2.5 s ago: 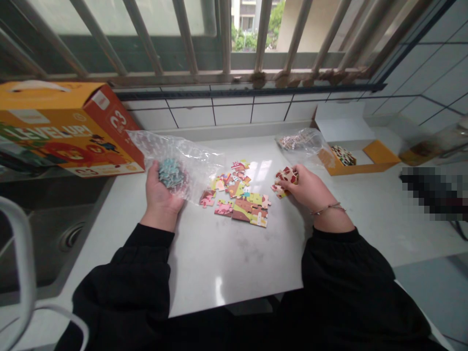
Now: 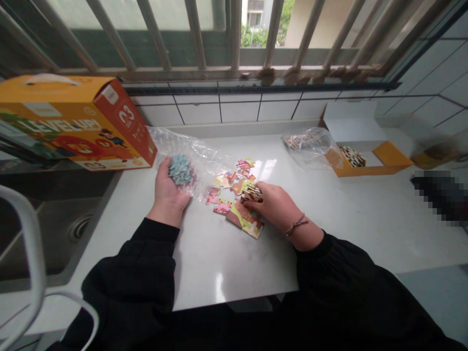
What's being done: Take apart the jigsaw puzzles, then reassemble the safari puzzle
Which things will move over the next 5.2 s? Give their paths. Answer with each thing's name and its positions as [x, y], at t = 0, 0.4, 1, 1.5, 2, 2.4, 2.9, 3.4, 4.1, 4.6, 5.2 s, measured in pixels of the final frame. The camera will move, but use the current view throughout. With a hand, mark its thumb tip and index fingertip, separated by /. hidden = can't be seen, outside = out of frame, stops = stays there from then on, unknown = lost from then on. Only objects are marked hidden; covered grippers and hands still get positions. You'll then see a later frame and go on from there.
clear plastic bag of teal-backed puzzle pieces: [186, 165] [184, 164] [185, 164] [184, 164] [185, 164] [185, 164] [182, 163] [175, 160] [167, 159] [151, 163] [170, 160]
bunch of brown, green and pink puzzle pieces: [251, 193] [246, 201] [246, 197] [275, 178] [249, 194] [271, 178] [263, 209] [219, 210] [216, 211] [208, 197] [229, 198]
left hand: [169, 157]/[174, 162] [169, 157]/[175, 162] [169, 157]/[175, 162] [169, 156]/[174, 161] [169, 156]/[176, 162] [169, 156]/[175, 161] [164, 155]/[173, 160] [157, 156]/[167, 160] [148, 154]/[161, 158] [137, 158]/[158, 155] [127, 158]/[156, 153]
right hand: [245, 202]/[254, 199] [238, 209]/[251, 208] [239, 206]/[247, 197] [260, 184]/[265, 180] [245, 205]/[254, 194] [259, 186]/[262, 179] [264, 224]/[259, 206] [213, 222]/[219, 207] [217, 222]/[217, 208] [205, 204]/[211, 191] [216, 210]/[219, 206]

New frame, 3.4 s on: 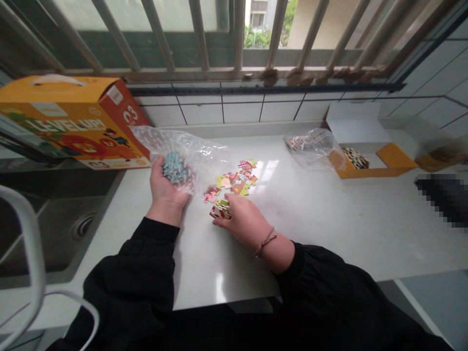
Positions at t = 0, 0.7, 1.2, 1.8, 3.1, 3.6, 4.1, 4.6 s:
clear plastic bag of teal-backed puzzle pieces: [178, 160] [170, 158] [154, 162] [173, 159] [232, 178] [180, 159] [176, 159] [180, 160]
bunch of brown, green and pink puzzle pieces: [221, 210] [218, 211] [210, 197] [231, 198] hidden hidden hidden hidden
left hand: [161, 155]/[170, 159] [152, 154]/[164, 157] [141, 157]/[162, 155] [131, 157]/[160, 153] [213, 168]/[222, 162] [147, 152]/[171, 150] [143, 150]/[165, 148] [148, 150]/[170, 149]
right hand: [215, 221]/[221, 207] [219, 222]/[219, 208] [207, 204]/[213, 191] [218, 210]/[222, 206] [216, 184]/[211, 161] [250, 173]/[238, 178] [252, 166]/[249, 157] [251, 167]/[249, 159]

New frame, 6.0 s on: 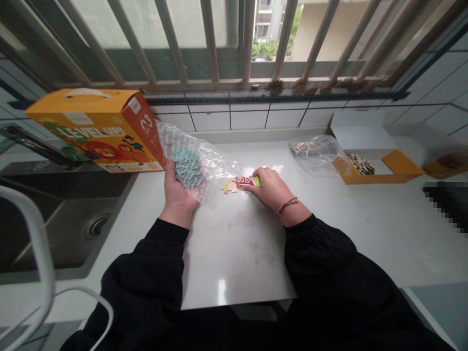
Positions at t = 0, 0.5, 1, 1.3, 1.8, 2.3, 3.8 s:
clear plastic bag of teal-backed puzzle pieces: [192, 164] [192, 164] [190, 163] [191, 164] [191, 162] [208, 165] [236, 175]
small bunch of red and yellow puzzle pieces: [247, 182] [235, 185] [234, 185] [235, 185] [238, 198] [252, 181] hidden
left hand: [169, 156]/[184, 157] [169, 157]/[183, 157] [167, 156]/[182, 157] [168, 156]/[183, 156] [161, 155]/[183, 156] [178, 155]/[197, 157] [217, 167]/[216, 169]
right hand: [245, 187]/[252, 179] [229, 193]/[231, 178] [230, 192]/[234, 176] [230, 191]/[239, 182] [230, 212]/[231, 205] [238, 178]/[240, 180] [244, 180]/[240, 178]

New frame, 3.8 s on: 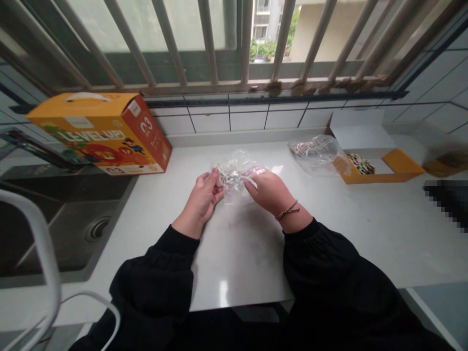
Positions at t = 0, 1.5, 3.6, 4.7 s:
clear plastic bag of teal-backed puzzle pieces: [235, 175] hidden [273, 156] [273, 156]
stack of safari puzzle pieces: [360, 165] [360, 165] [412, 124] [265, 198]
left hand: [217, 169]/[215, 170] [229, 188]/[226, 177] [230, 185]/[226, 189] [266, 211]/[267, 191]

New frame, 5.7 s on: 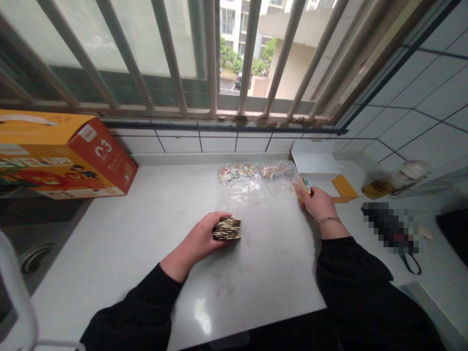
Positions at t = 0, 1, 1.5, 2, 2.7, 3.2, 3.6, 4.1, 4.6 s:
stack of safari puzzle pieces: [227, 229] [227, 229] [227, 231] [226, 230] [226, 230] [226, 230] [223, 225] [226, 225] [221, 215]
small orange box with white open lid: [322, 178] [322, 178] [322, 178] [322, 179] [314, 161] [327, 182] stops
single green and yellow puzzle piece: [307, 185] [233, 218] hidden hidden hidden hidden hidden hidden hidden
left hand: [230, 239]/[231, 218] [231, 243]/[224, 222] [233, 243]/[231, 221] [231, 242]/[231, 221] [231, 242]/[231, 221] [231, 242]/[231, 221] [229, 238]/[225, 215] [231, 241]/[226, 209] [230, 213]/[221, 203]
right hand: [300, 191]/[304, 198] [240, 220]/[237, 221] [313, 195]/[321, 187] [301, 198]/[302, 204] [300, 202]/[297, 201] [305, 195]/[310, 195] [277, 204]/[278, 195] [225, 240]/[223, 212] [235, 209]/[224, 205]

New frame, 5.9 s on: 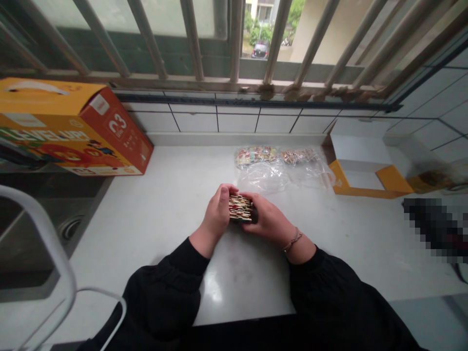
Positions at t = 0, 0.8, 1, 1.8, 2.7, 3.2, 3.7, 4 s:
left hand: [223, 187]/[235, 193] [236, 225]/[240, 197] [238, 225]/[240, 199] [241, 225]/[241, 200] [239, 225]/[241, 198] [239, 225]/[241, 199] [238, 225]/[244, 192] [243, 225]/[249, 190]
right hand: [243, 224]/[237, 196] [245, 225]/[242, 200] [244, 227]/[242, 198] [246, 223]/[240, 199] [258, 207]/[259, 208] [253, 210]/[249, 212] [252, 211]/[240, 202] [252, 211]/[241, 201]

